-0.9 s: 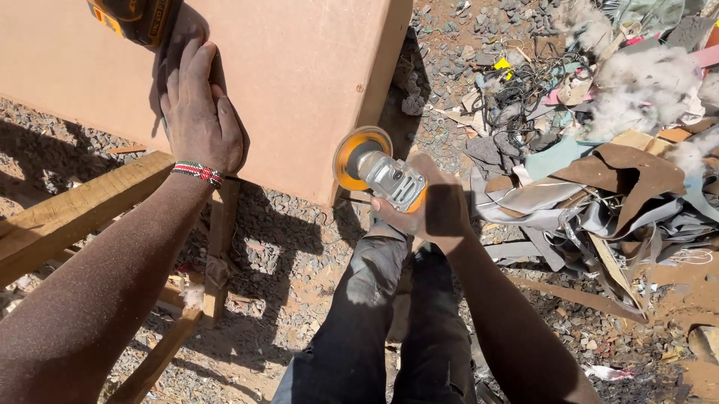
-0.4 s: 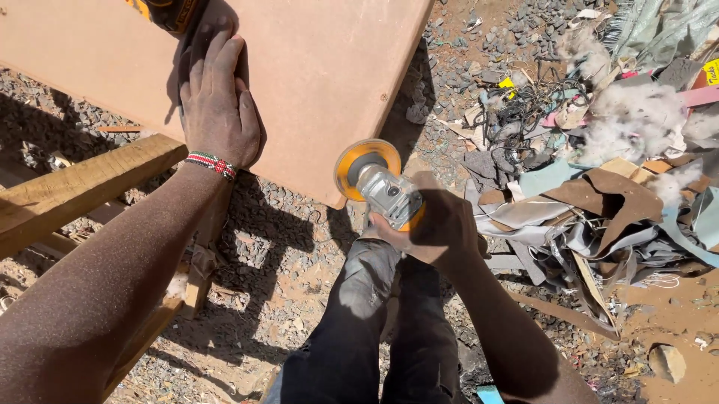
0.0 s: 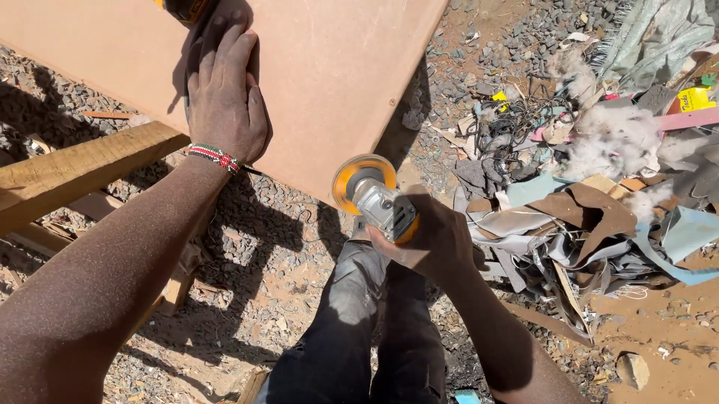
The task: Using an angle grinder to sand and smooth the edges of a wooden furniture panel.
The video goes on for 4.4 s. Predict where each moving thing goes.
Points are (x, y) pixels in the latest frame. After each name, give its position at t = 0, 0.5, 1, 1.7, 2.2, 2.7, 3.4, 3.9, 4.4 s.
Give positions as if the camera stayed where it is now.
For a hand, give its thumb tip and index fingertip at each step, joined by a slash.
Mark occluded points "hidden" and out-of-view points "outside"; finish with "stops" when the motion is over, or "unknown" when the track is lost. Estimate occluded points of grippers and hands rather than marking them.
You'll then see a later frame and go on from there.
orange and silver angle grinder: (380, 202) (383, 184) (367, 209) (381, 204) (365, 214) (352, 237) (360, 238) (374, 208) (422, 111)
left hand: (253, 94)/(252, 33) (258, 90)/(257, 32) (256, 90)/(256, 35) (245, 86)/(251, 34) (237, 82)/(247, 29) (232, 74)/(245, 28) (235, 79)/(246, 29) stops
right hand: (372, 232)/(410, 201) (375, 216)/(417, 185) (361, 240)/(395, 207) (370, 229)/(396, 213) (365, 237)/(373, 205) (351, 257)/(364, 224) (357, 264)/(367, 239) (373, 229)/(375, 201) (418, 127)/(428, 101)

